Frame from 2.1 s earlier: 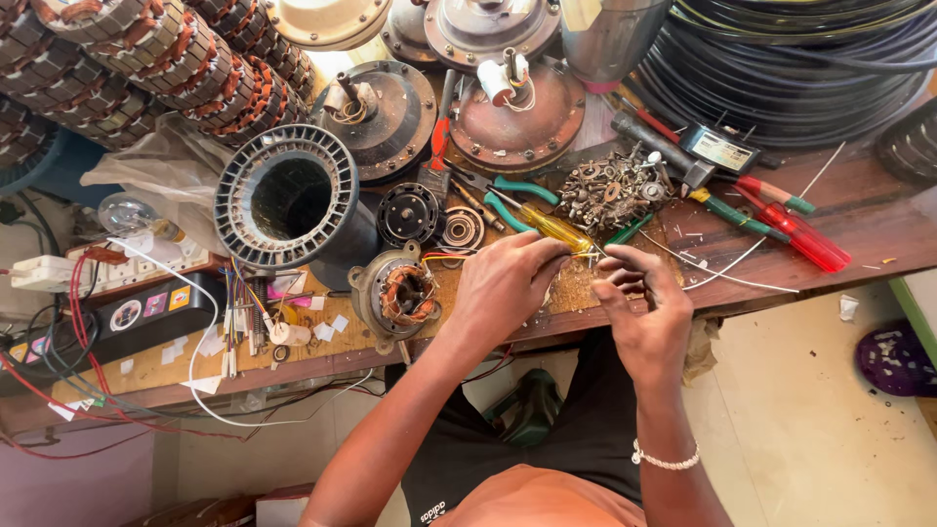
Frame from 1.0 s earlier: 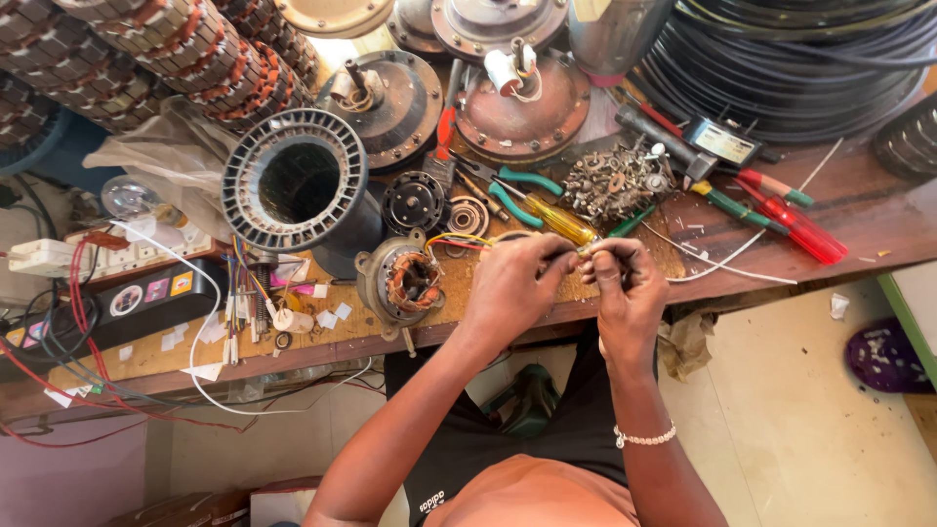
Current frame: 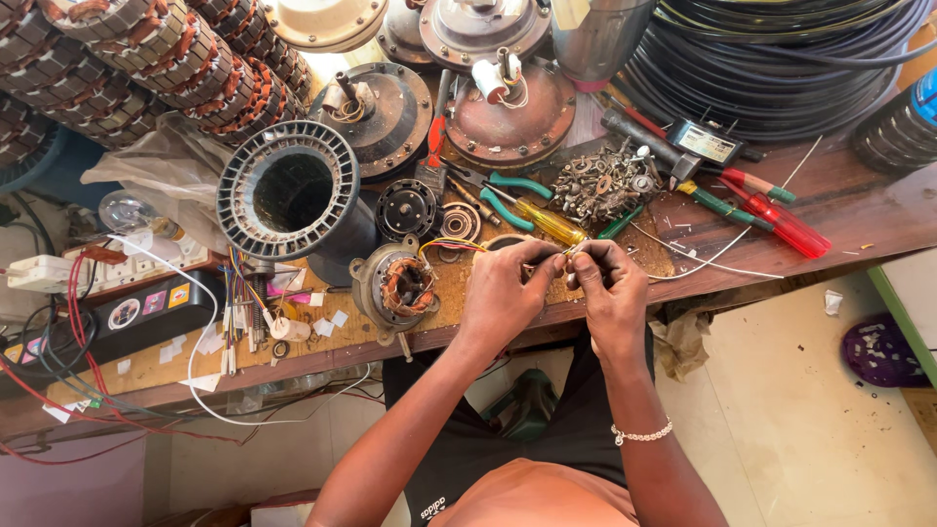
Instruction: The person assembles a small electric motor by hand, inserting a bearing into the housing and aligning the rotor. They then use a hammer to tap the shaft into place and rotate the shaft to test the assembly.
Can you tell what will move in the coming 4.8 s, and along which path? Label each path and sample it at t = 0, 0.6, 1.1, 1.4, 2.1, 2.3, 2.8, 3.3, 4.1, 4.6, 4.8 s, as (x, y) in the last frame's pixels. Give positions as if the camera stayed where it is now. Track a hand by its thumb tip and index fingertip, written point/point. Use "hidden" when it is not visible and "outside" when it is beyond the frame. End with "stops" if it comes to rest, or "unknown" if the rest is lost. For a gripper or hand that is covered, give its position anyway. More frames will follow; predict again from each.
left hand: (559, 258)/(558, 251) (559, 264)/(558, 253) (550, 286)/(548, 275) (549, 294)/(547, 279) (557, 288)/(555, 277) (561, 278)/(558, 266) (556, 277)/(555, 265) (544, 283)/(546, 286) (532, 292)/(537, 294) (526, 319)/(530, 306) (525, 333)/(530, 317)
right hand: (578, 256)/(574, 255) (582, 259)/(578, 256) (566, 283)/(568, 272) (564, 287)/(561, 281) (579, 278)/(571, 279) (575, 267)/(567, 269) (572, 271)/(570, 271) (561, 285)/(563, 265) (585, 295)/(598, 274) (549, 310)/(548, 310) (555, 320)/(541, 316)

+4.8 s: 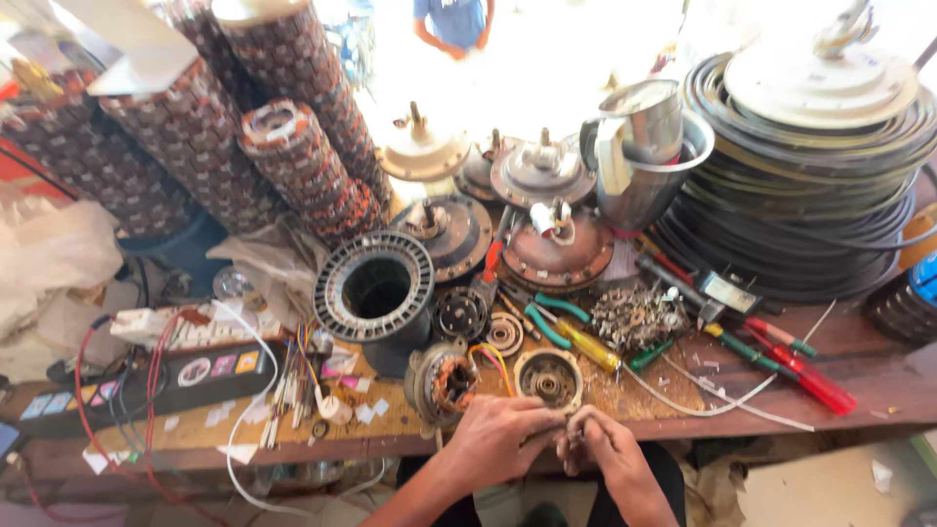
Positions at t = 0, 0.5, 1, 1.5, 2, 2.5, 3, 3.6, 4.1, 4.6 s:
bunch of red, yellow and black motor wires: (496, 360) (497, 366) (497, 367) (495, 367) (498, 368) (497, 370) (502, 374) (501, 378) stops
left hand: (557, 439)/(562, 423) (549, 437)/(549, 445) (553, 435)/(553, 427) (550, 434)/(550, 425) (552, 431)/(551, 423) (548, 437)/(542, 433) (546, 445)/(547, 433) (551, 443)/(549, 435) (539, 445)/(558, 430) (542, 450)/(548, 432)
right hand: (583, 431)/(568, 426) (566, 440)/(567, 424) (575, 436)/(577, 431) (562, 446)/(568, 417) (572, 433)/(572, 422) (577, 450)/(573, 429) (571, 443)/(570, 440) (571, 446)/(576, 429) (586, 442)/(585, 453) (604, 430)/(582, 453)

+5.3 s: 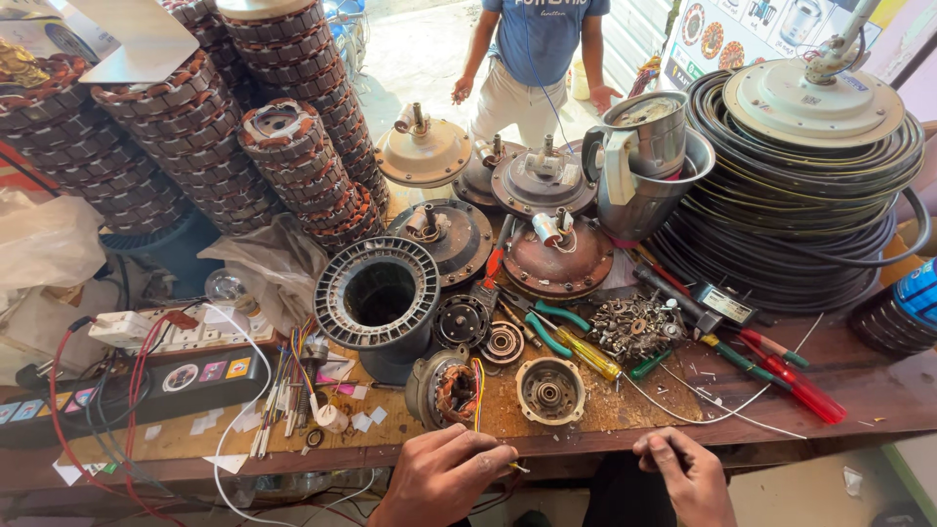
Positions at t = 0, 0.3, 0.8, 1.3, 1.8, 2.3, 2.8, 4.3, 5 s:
beige metal motor end cover: (550, 391) (550, 391) (550, 391) (550, 391) (564, 387) (550, 425) (567, 452) (611, 409) (587, 424)
bunch of red, yellow and black motor wires: (480, 401) (467, 394) (465, 393) (466, 391) (477, 382) (483, 376) (496, 384) (501, 367) (503, 355)
left hand: (498, 468)/(508, 451) (481, 442)/(482, 426) (478, 444)/(475, 433) (497, 435)/(496, 423) (508, 430)/(506, 418) (530, 429)/(526, 415) (550, 449)/(547, 434) (567, 406)/(539, 342) (562, 408)/(535, 345)
right hand: (656, 440)/(644, 450) (648, 437)/(636, 444) (659, 432)/(656, 441) (612, 396)/(619, 398) (583, 386)/(590, 363) (579, 419)/(579, 384) (630, 422)/(564, 413) (619, 455)/(647, 365) (562, 479)/(637, 411)

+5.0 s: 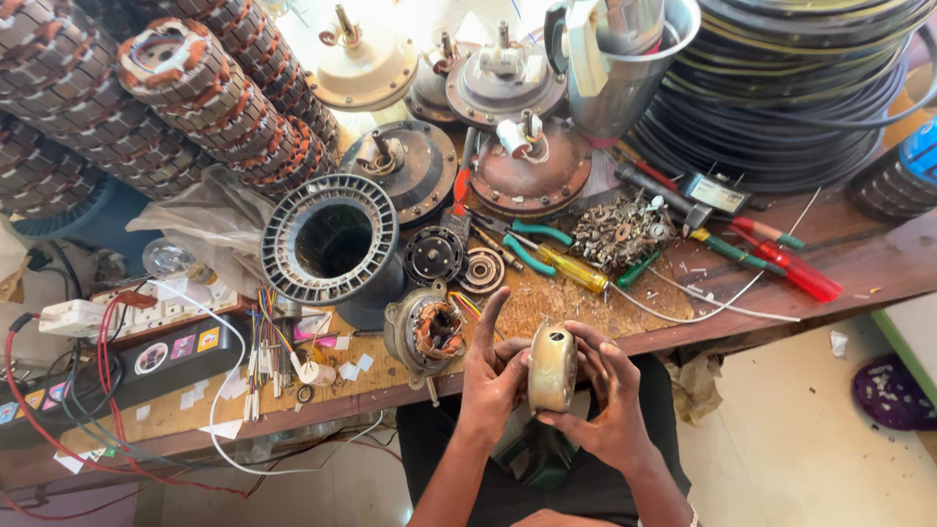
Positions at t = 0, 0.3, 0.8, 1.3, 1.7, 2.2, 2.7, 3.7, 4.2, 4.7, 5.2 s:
beige metal motor end cover: (552, 369) (548, 365) (533, 376) (542, 371) (536, 378) (496, 367) (485, 366) (498, 337) (485, 337) (481, 328) (462, 346)
bunch of red, yellow and black motor wires: (468, 307) (471, 310) (471, 310) (483, 318) (556, 342) (547, 334) (544, 320) (539, 295) (539, 295) (532, 283) (489, 276)
left hand: (533, 352)/(500, 292) (532, 357)/(497, 293) (533, 350)/(486, 284) (544, 358)/(540, 314) (531, 355)/(547, 341) (522, 390)/(518, 346) (481, 361)/(479, 344) (437, 359)/(428, 345) (379, 373)/(373, 357) (480, 344)/(462, 299) (467, 299)/(463, 282)
right hand: (540, 421)/(604, 346) (535, 414)/(574, 354) (557, 414)/(583, 329) (559, 351)/(563, 345) (563, 338)/(566, 333) (574, 325)/(572, 318) (580, 296)/(576, 293) (490, 383)/(515, 306) (494, 356)/(506, 309) (485, 371)/(500, 298) (460, 381)/(486, 305)

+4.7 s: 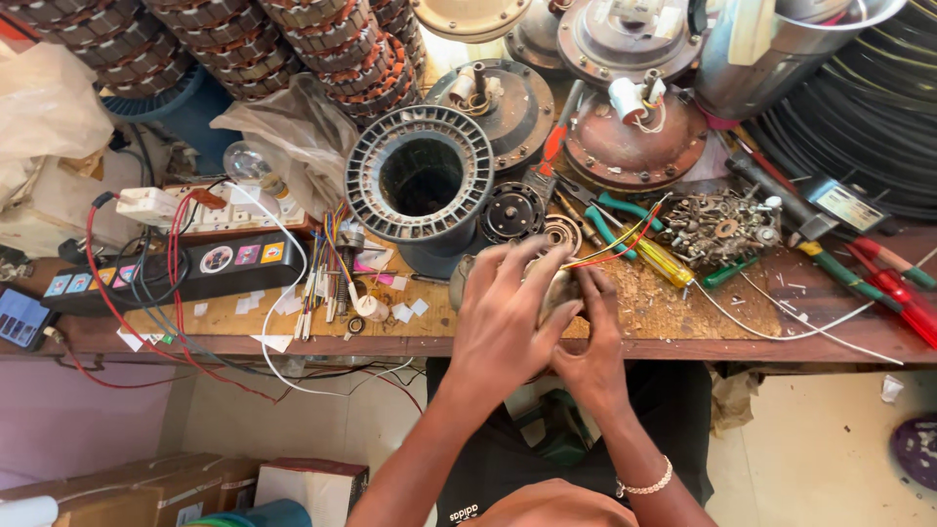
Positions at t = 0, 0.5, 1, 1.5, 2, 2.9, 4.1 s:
small motor with copper windings and shaft: (490, 285) (490, 285) (490, 285) (459, 284) (465, 292) (473, 328) (462, 374)
beige metal motor end cover: (559, 293) (538, 306) (512, 287) (487, 288) (478, 287) (480, 344) (464, 403)
bunch of red, yellow and black motor wires: (608, 252) (565, 234) (597, 248) (597, 248) (597, 248) (589, 370) (517, 462)
left hand: (559, 311)/(553, 259) (557, 260)/(556, 240) (490, 323)/(487, 272) (447, 301)/(429, 265) (475, 314)/(436, 259) (431, 359)/(417, 308) (407, 397)/(419, 366)
right hand: (543, 333)/(580, 263) (518, 337)/(562, 267) (513, 325)/(546, 255) (477, 326)/(515, 255) (474, 326)/(505, 256) (460, 385)/(504, 302) (463, 449)/(473, 359)

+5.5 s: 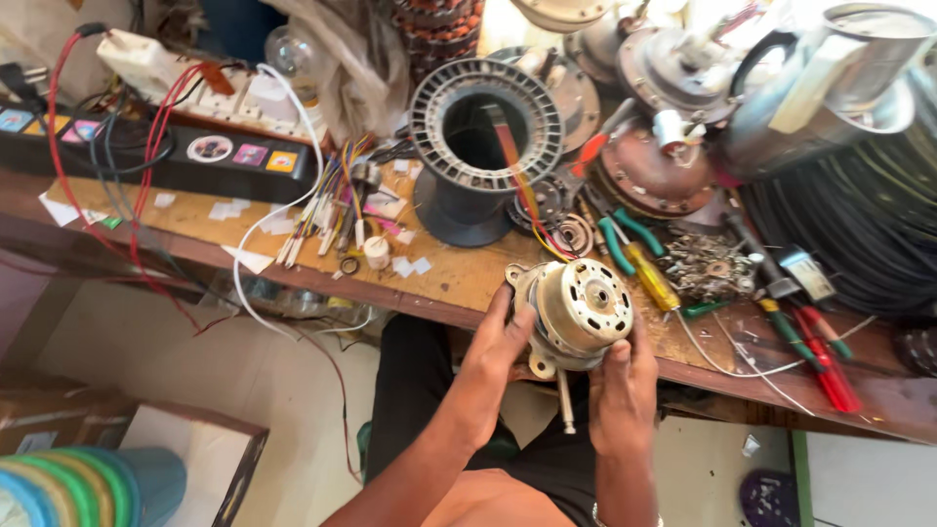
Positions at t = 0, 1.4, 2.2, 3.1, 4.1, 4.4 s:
small motor with copper windings and shaft: (556, 319) (686, 381) (684, 363) (635, 357) (629, 334) (634, 331)
beige metal motor end cover: (589, 305) (746, 396) (755, 380) (696, 374) (726, 340) (746, 335)
bunch of red, yellow and black motor wires: (523, 190) (904, 313) outside (874, 370) (797, 314) (856, 241)
left hand: (529, 317)/(521, 290) (711, 493)/(679, 331) (698, 444)/(768, 336) (692, 493)/(620, 290) (594, 311)/(577, 245) (602, 307)/(586, 243)
right hand: (633, 347)/(615, 292) (721, 460)/(772, 337) (754, 430)/(763, 343) (673, 422)/(741, 325) (733, 379)/(733, 285) (838, 384)/(779, 304)

